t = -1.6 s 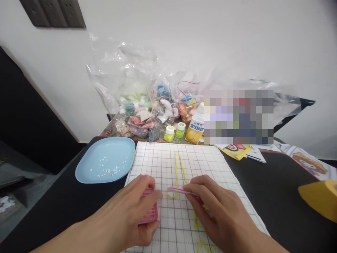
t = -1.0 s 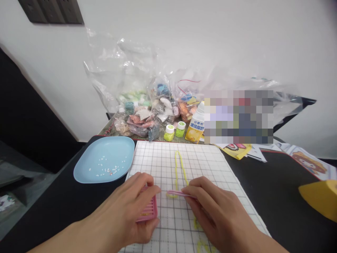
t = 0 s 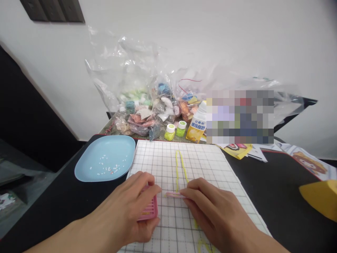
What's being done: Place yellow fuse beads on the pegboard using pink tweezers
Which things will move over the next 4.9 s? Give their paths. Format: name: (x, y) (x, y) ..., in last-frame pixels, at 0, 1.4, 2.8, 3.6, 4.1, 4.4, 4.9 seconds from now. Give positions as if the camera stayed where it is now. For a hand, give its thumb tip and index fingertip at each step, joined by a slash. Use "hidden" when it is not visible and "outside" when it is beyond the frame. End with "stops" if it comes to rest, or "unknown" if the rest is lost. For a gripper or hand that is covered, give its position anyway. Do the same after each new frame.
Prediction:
pink tweezers: (183, 195) (182, 195) (189, 190) (184, 191) stops
left hand: (144, 208)/(157, 201) (144, 208)/(157, 200) (147, 209)/(166, 187) (148, 212)/(166, 184) (149, 211)/(166, 183) (148, 213)/(166, 193) (148, 215)/(166, 200)
right hand: (191, 199)/(180, 198) (192, 198)/(180, 198) (190, 191)/(185, 194) (187, 193)/(178, 193) (188, 191)/(182, 194) (188, 192)/(180, 194) (189, 194)/(179, 194)

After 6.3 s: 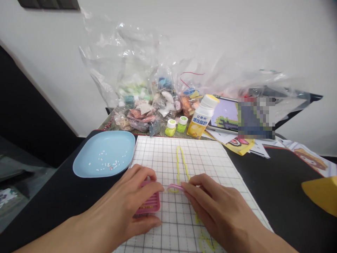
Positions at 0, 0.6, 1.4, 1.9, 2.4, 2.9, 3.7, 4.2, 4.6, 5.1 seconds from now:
pink tweezers: (183, 188) (183, 187) (186, 189) (188, 188) (189, 190) (192, 191) (195, 192) (198, 203) (201, 201) (207, 191)
left hand: (148, 213)/(166, 197) (148, 214)/(166, 198) (148, 214)/(166, 197) (162, 215)/(166, 192) (167, 213)/(167, 190) (170, 215)/(167, 190) (171, 217)/(166, 190) (171, 208)/(169, 205) (168, 203)/(167, 213) outside
right hand: (193, 195)/(180, 187) (191, 195)/(178, 190) (188, 192)/(178, 189) (188, 191)/(182, 193) (189, 192)/(183, 189) (189, 194)/(186, 192) (190, 195)/(189, 195) (193, 203)/(189, 204) (198, 203)/(194, 202) (200, 192)/(198, 194)

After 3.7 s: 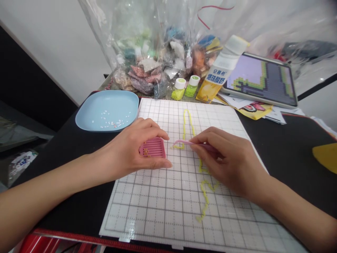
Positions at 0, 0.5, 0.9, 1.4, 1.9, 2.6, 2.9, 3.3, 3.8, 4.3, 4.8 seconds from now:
pink tweezers: (198, 145) (202, 150) (208, 145) (212, 143) (210, 141) (219, 141) (208, 147) (202, 154) (195, 154) (196, 139) (191, 141)
pink ridged bead tray: (153, 150) (152, 149) (152, 150) (152, 150) (152, 150) (150, 140) (149, 134) (149, 131) (149, 128) (151, 129) (151, 130)
left hand: (173, 163)/(169, 143) (173, 155)/(171, 153) (171, 148)/(170, 156) outside (174, 194)/(158, 153) (161, 151)/(160, 126) (157, 144)/(162, 124) (160, 141)/(160, 121) (158, 137)/(156, 117) (161, 138)/(156, 118) (160, 139)/(157, 119)
right hand: (193, 146)/(192, 148) (196, 151)/(193, 151) (204, 148)/(199, 146) (204, 144)/(201, 146) (203, 143)/(201, 144) (209, 142)/(210, 145) (208, 149)/(200, 150) (205, 156)/(195, 156) (199, 158)/(188, 155) (201, 142)/(192, 136) (196, 143)/(187, 138)

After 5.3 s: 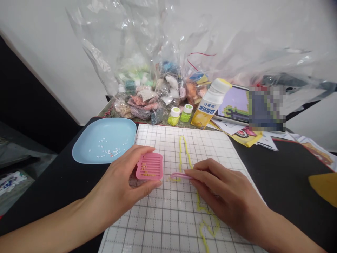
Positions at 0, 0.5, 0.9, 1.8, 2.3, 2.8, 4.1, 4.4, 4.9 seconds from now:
pink tweezers: (189, 176) (186, 179) (186, 179) (206, 170) (196, 177) (195, 178) (190, 177) (188, 176) (186, 177)
pink ridged bead tray: (150, 167) (150, 167) (149, 166) (148, 173) (149, 185) (150, 187) (146, 182) stops
left hand: (159, 175)/(157, 152) (158, 175)/(156, 153) (158, 176)/(156, 154) (157, 182)/(162, 165) (152, 192)/(167, 175) (152, 191)/(173, 182) (149, 185)/(168, 179) (147, 185)/(167, 182) (147, 188)/(170, 182)
right hand: (195, 180)/(185, 175) (197, 181)/(184, 177) (197, 182)/(182, 176) (209, 174)/(202, 169) (202, 180)/(193, 175) (199, 180)/(190, 175) (195, 180)/(186, 175) (194, 179)/(183, 175) (196, 180)/(181, 175)

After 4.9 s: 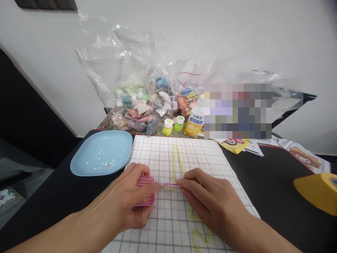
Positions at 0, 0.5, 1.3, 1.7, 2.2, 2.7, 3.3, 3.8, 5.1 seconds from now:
pink tweezers: (179, 186) (182, 184) (167, 199) (167, 200) (184, 189) (185, 187) (179, 188) (180, 186) (166, 201)
pink ridged bead tray: (143, 192) (143, 192) (153, 202) (154, 203) (146, 196) (141, 198) (141, 198) (142, 199) (154, 209)
left hand: (143, 199)/(164, 192) (143, 195)/(161, 178) (158, 222)/(160, 166) (159, 229)/(159, 166) (147, 204)/(165, 180) (141, 203)/(159, 194) (143, 205)/(158, 198) (143, 203)/(161, 194) (152, 228)/(160, 173)
right hand: (189, 188)/(175, 184) (188, 188)/(179, 183) (185, 213)/(164, 196) (191, 208)/(166, 197) (196, 192)/(183, 186) (190, 190)/(181, 187) (190, 192)/(177, 187) (187, 192)/(176, 186) (186, 211)/(163, 197)

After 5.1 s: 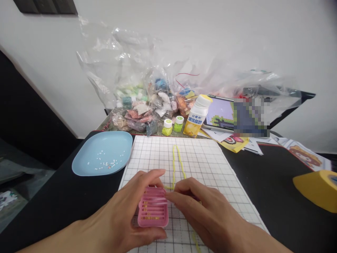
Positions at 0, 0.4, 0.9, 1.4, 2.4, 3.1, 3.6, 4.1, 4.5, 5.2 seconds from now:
pink tweezers: (166, 199) (165, 199) (176, 191) (188, 183) (181, 188) (177, 188) (182, 186) (167, 203) stops
pink ridged bead tray: (154, 207) (154, 208) (146, 196) (141, 195) (141, 194) (141, 195) (142, 195) (149, 201) stops
left hand: (153, 226)/(160, 172) (157, 229)/(161, 172) (148, 205)/(160, 169) (140, 202)/(162, 184) (141, 199)/(157, 199) (141, 199)/(161, 197) (140, 201)/(161, 188) (154, 216)/(156, 169) (152, 217)/(158, 169) (151, 214)/(158, 171)
right hand: (185, 209)/(162, 195) (185, 210)/(161, 196) (194, 195)/(176, 190) (189, 186)/(184, 184) (183, 190)/(175, 189) (182, 191)/(174, 189) (186, 190)/(179, 185) (186, 205)/(169, 199) (185, 208)/(164, 204) (188, 207)/(170, 202)

